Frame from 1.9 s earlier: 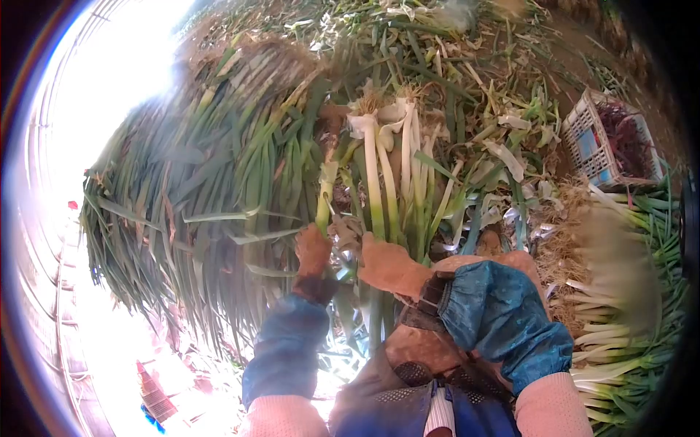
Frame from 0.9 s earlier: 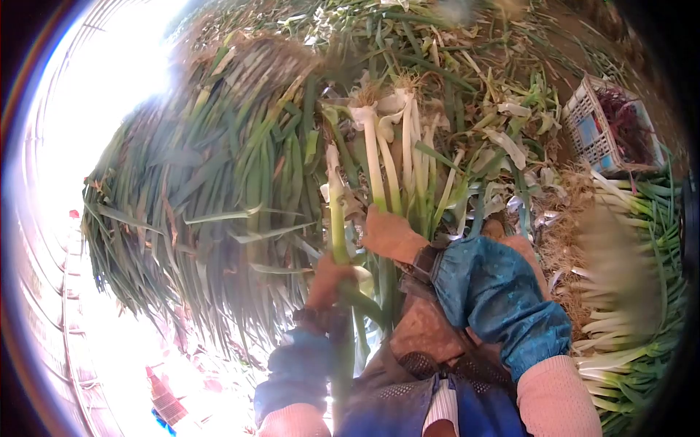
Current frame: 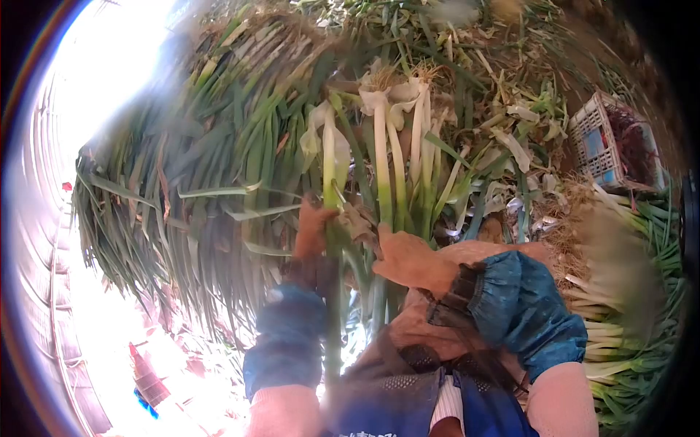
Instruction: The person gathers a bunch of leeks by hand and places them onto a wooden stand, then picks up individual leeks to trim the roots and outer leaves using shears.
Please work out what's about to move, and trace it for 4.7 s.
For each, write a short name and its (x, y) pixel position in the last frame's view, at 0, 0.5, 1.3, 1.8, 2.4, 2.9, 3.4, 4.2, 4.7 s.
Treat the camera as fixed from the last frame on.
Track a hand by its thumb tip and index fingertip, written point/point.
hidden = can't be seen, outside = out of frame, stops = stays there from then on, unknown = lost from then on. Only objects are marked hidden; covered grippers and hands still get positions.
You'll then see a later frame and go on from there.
metal trimming shears: (358, 222) (360, 186) (369, 176) (335, 209) (354, 196) (337, 216) (335, 222) (337, 189) (348, 175)
thick green and white leek: (329, 181) (340, 217) (347, 152) stops
green and white leek: hidden hidden hidden (306, 171) (302, 166) (302, 164) (309, 171) (331, 211) (336, 213)
left hand: (332, 210)/(322, 191) (349, 259)/(345, 244) (261, 181)/(250, 172) (344, 266)/(341, 248) (308, 172)/(297, 163) (321, 192)/(299, 180) (326, 204)/(307, 194) (348, 273)/(320, 245) (350, 281)/(323, 258)
right hand: (382, 262)/(389, 243) (372, 212)/(383, 191) (383, 213)/(394, 193) (357, 247)/(366, 219) (374, 229)/(382, 212) (363, 254)/(370, 227) (359, 260)/(367, 238) (355, 225)/(365, 201) (360, 206)/(371, 187)

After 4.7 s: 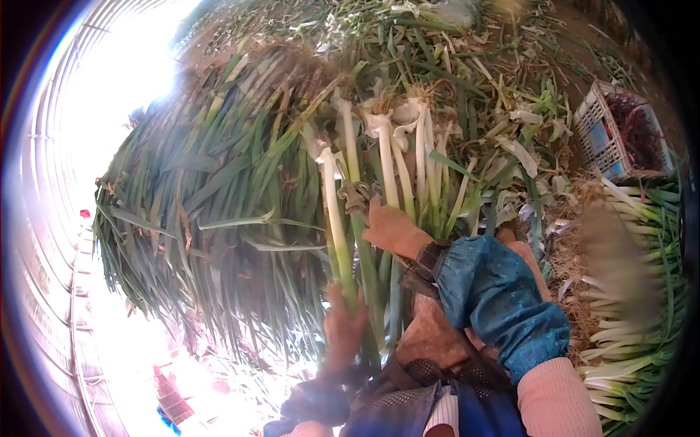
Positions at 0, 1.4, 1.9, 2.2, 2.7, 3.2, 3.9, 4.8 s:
metal trimming shears: (355, 202) (362, 263) (367, 231) (367, 221) (369, 203) (379, 193) (367, 198) (366, 231)
green and white leek: (340, 243) (357, 186) stops
green and white leek: hidden (336, 212) (342, 223) (346, 220) (353, 225) (352, 184) stops
slender green and white leek: hidden hidden hidden hidden hidden hidden (301, 168) (312, 180)
left hand: (363, 302)/(337, 281) (347, 235)/(332, 235) (351, 249)/(336, 245) (358, 258)/(342, 251) (369, 269)/(350, 262) (315, 185)/(305, 183) (293, 203)/(284, 206) (345, 209)/(347, 211)
right hand: (369, 231)/(378, 211) (384, 294)/(393, 274) (381, 263)/(394, 244) (379, 253)/(391, 233) (381, 235)/(390, 216) (393, 229)/(402, 209) (381, 235)/(391, 213) (390, 263)/(395, 241)

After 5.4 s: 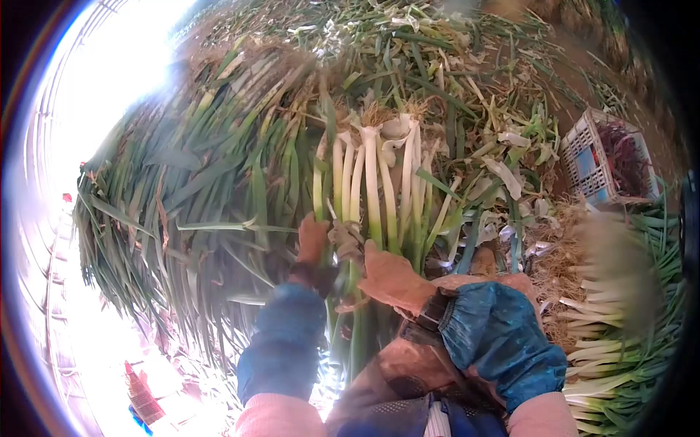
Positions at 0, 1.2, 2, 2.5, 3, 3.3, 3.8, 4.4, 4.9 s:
metal trimming shears: (347, 241) (366, 198) (362, 207) (314, 248) (309, 265) (311, 269) (326, 253) (327, 258) (337, 234)
slender green and white leek: (317, 197) (336, 203) (305, 211) stops
thin green and white leek: hidden hidden (254, 179) (263, 202) (270, 226) (274, 233) (284, 221) (302, 238) (322, 249)
left hand: (328, 221)/(322, 215) (360, 249)/(350, 236) (270, 223)/(264, 220) (289, 269)/(286, 267) (306, 290)/(303, 285) (315, 306)/(312, 296) (302, 233)/(290, 231) (317, 261)/(307, 256) (335, 278)/(323, 264)
right hand: (368, 276)/(376, 254) (376, 235)/(389, 216) (372, 242)/(383, 222) (336, 287)/(341, 258) (332, 300)/(337, 270) (336, 299)/(338, 275) (351, 289)/(355, 264) (348, 292)/(355, 265) (355, 267)/(362, 246)

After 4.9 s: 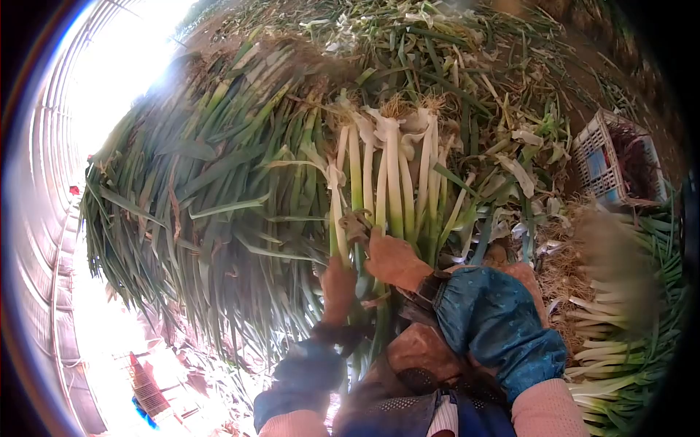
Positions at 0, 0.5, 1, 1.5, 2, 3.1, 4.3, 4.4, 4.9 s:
metal trimming shears: (357, 226) (366, 214) (390, 197) (366, 206) (335, 238) (343, 244) (367, 216) (367, 216) (384, 200)
thin green and white leek: (341, 240) (351, 262) (368, 186) (368, 186) (368, 186) (368, 186) (368, 186) (368, 186) hidden
thick green and white leek: hidden hidden hidden (277, 177) (298, 204) (314, 210) (352, 233) (354, 235) (357, 228)
left hand: (352, 271)/(340, 256) (363, 296)/(347, 270) (310, 193)/(294, 182) (281, 212)/(278, 209) (356, 300)/(346, 292) (319, 233)/(306, 230) (354, 267)/(351, 263) (357, 277)/(356, 269) (362, 275)/(360, 267)
right hand: (374, 259)/(381, 238) (379, 245)/(388, 230) (396, 232)/(413, 213) (378, 243)/(389, 220) (360, 270)/(365, 240) (363, 277)/(371, 257) (381, 251)/(391, 229) (381, 249)/(392, 231) (389, 242)/(405, 222)

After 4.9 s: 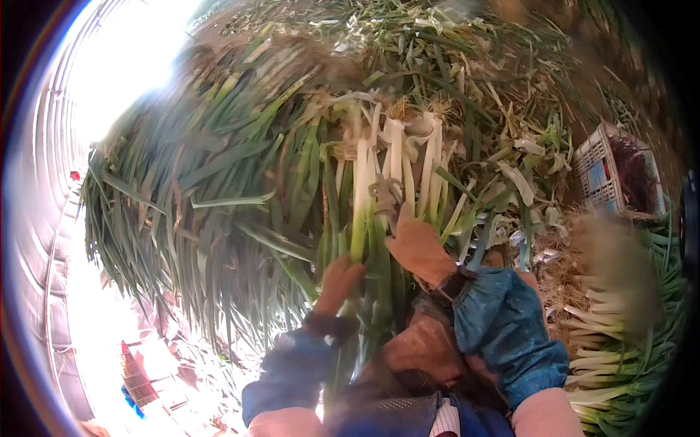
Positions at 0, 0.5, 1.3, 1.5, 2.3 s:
metal trimming shears: (386, 199) (373, 203) (352, 219) (355, 227) (356, 224)
thick green and white leek: (359, 224) (355, 191) stops
thick leafy leek: hidden (304, 169) (329, 203) (326, 204) (326, 222)
left hand: (361, 273)/(359, 264) (298, 210)/(289, 204) (337, 306)/(334, 300) (322, 215)/(321, 209) (332, 265)/(327, 251)
right hand: (390, 240)/(406, 221) (377, 239)/(390, 218) (362, 256)/(375, 235) (369, 261)/(380, 243) (369, 261)/(382, 240)

